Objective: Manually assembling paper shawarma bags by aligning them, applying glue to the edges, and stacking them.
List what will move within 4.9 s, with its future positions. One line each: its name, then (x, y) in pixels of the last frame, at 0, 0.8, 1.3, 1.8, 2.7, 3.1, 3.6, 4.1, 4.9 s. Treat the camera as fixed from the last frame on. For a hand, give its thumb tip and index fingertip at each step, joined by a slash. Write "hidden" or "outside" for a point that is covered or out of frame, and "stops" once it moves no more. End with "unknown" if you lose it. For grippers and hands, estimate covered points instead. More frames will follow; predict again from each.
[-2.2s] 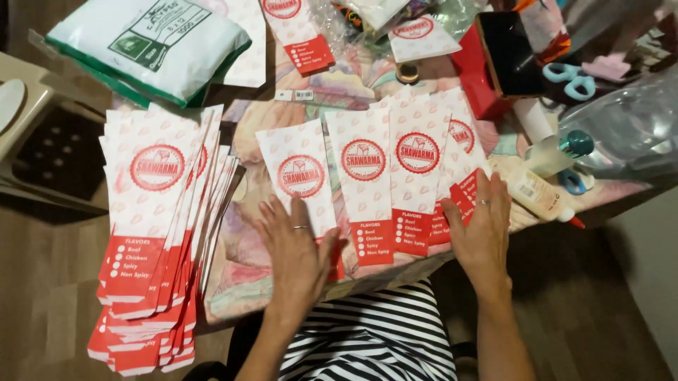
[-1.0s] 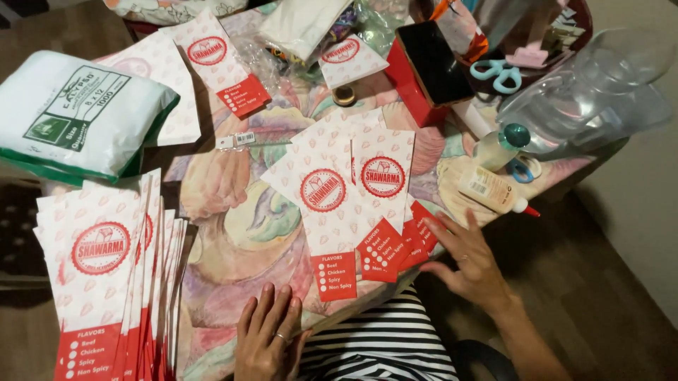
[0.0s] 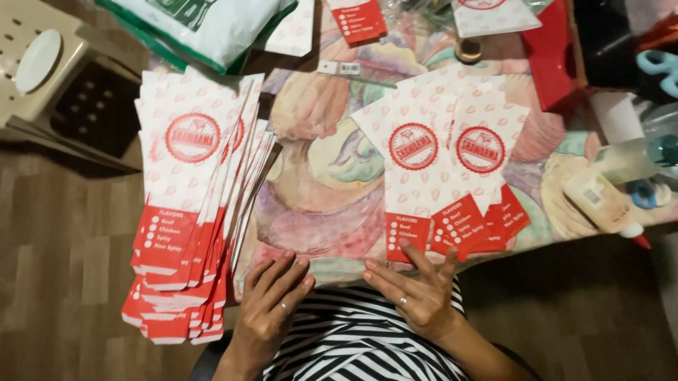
small bunch of shawarma bags: (445, 169) (445, 169) (444, 165) (422, 166) (442, 164) (437, 131) (391, 154) (395, 165) (412, 186)
left hand: (297, 292)/(312, 277) (309, 290)/(293, 286) (297, 295)/(299, 280) (326, 269)/(314, 242) (452, 191)/(417, 157) (433, 160)/(389, 149) (386, 167)/(375, 143) (408, 178)/(389, 142) (366, 201)/(329, 147)
right hand: (386, 289)/(363, 273) (376, 274)/(386, 274) (491, 190)/(508, 174) (439, 169)/(490, 137) (447, 181)/(474, 154) (468, 178)/(481, 162) (495, 194)/(468, 178) (450, 215)/(498, 163) (504, 211)/(543, 161)

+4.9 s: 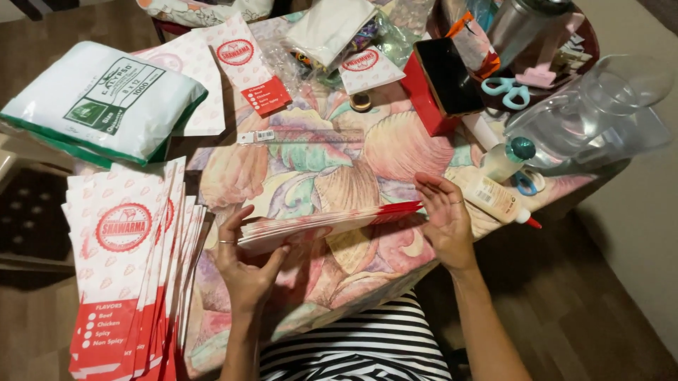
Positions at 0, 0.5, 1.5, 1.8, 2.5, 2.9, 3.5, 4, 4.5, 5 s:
small bunch of shawarma bags: (328, 223) (334, 220) (340, 223) (340, 223) (342, 225) (340, 225) (336, 227) stops
left hand: (294, 246)/(248, 207) (288, 248)/(255, 212) (283, 257)/(257, 215) (283, 257)/(257, 217) (286, 258)/(259, 215) (278, 259)/(256, 216) (278, 257)/(257, 216) (280, 256)/(256, 215) (279, 249)/(258, 217) (289, 246)/(260, 215)
right hand: (417, 225)/(430, 178) (420, 211)/(424, 203) (434, 219)/(437, 205) (425, 213)/(431, 201) (416, 218)/(430, 197) (435, 218)/(436, 203) (423, 207)/(420, 196) (426, 203)/(415, 194) (409, 224)/(405, 196) (415, 227)/(426, 192)

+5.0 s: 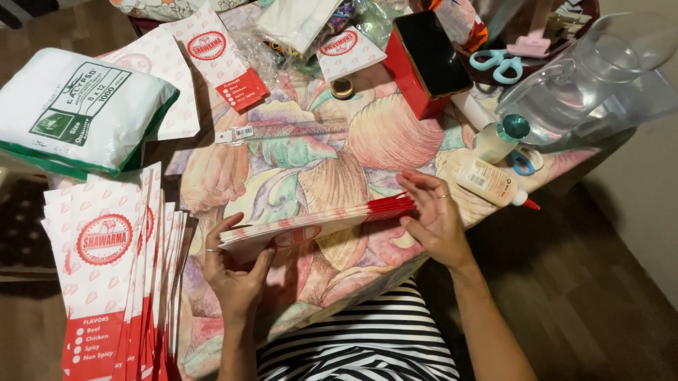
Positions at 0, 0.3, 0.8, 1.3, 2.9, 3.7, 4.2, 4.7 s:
small bunch of shawarma bags: (318, 224) (319, 226) (311, 228) (317, 227) (296, 238) outside (273, 363) outside
left hand: (273, 248)/(239, 219) (278, 247)/(239, 220) (275, 243)/(237, 221) (280, 248)/(241, 222) (247, 266)/(228, 242) (316, 360)/(328, 340) outside outside
right hand: (403, 219)/(412, 182) (405, 217)/(414, 213) (407, 218)/(417, 215) (400, 224)/(417, 202) (371, 220)/(369, 200) unknown

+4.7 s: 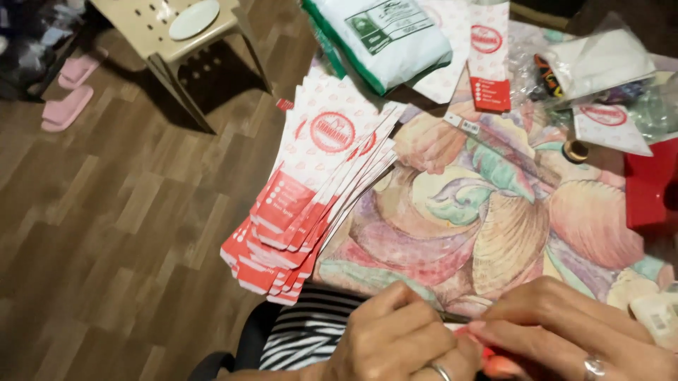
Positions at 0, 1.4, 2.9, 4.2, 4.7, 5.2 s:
small bunch of shawarma bags: (466, 337) (524, 279) (489, 67) (498, 119) (498, 119) hidden
large stack of shawarma bags: (310, 185) (310, 185) (320, 188) (332, 200) stops
red and white shawarma bag: hidden hidden hidden (479, 221) (488, 228) (491, 233)
left hand: (473, 338)/(465, 352) (392, 283)/(415, 263) (345, 236)/(327, 190) (433, 305)/(442, 284) (466, 320)/(469, 308) (474, 322)/(472, 313)
right hand: (494, 377)/(470, 326) (613, 298)/(599, 281) (497, 84)/(506, 89) (433, 318)/(442, 291) (473, 327)/(479, 305) (487, 327)/(488, 319)

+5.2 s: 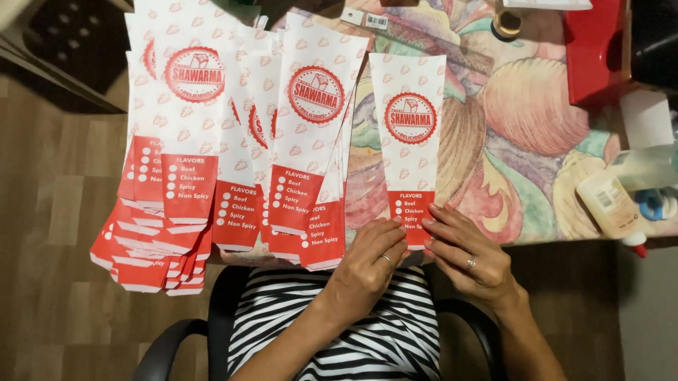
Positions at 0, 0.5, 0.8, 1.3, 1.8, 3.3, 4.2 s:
large stack of shawarma bags: (225, 153) (225, 153) (225, 153) (228, 151) (228, 150) (247, 155) (242, 149)
red and white shawarma bag: (410, 148) (409, 147) (407, 149) (434, 147) (450, 146) (538, 144) (538, 144)
red and white shawarma bag: (310, 122) (310, 122) (310, 122) (313, 125) (377, 146) (424, 148) (457, 144)
left hand: (409, 254)/(406, 244) (399, 241)/(407, 231) (392, 243)/(407, 232) (343, 222)/(339, 186) (394, 252)/(405, 205) (380, 225)/(374, 190) (459, 250)/(458, 240)
right hand: (426, 254)/(426, 246) (425, 241)/(426, 233) (427, 240)/(423, 228) (449, 233)/(452, 214) (437, 246)/(431, 225) (416, 258)/(419, 231) (469, 251)/(476, 239)

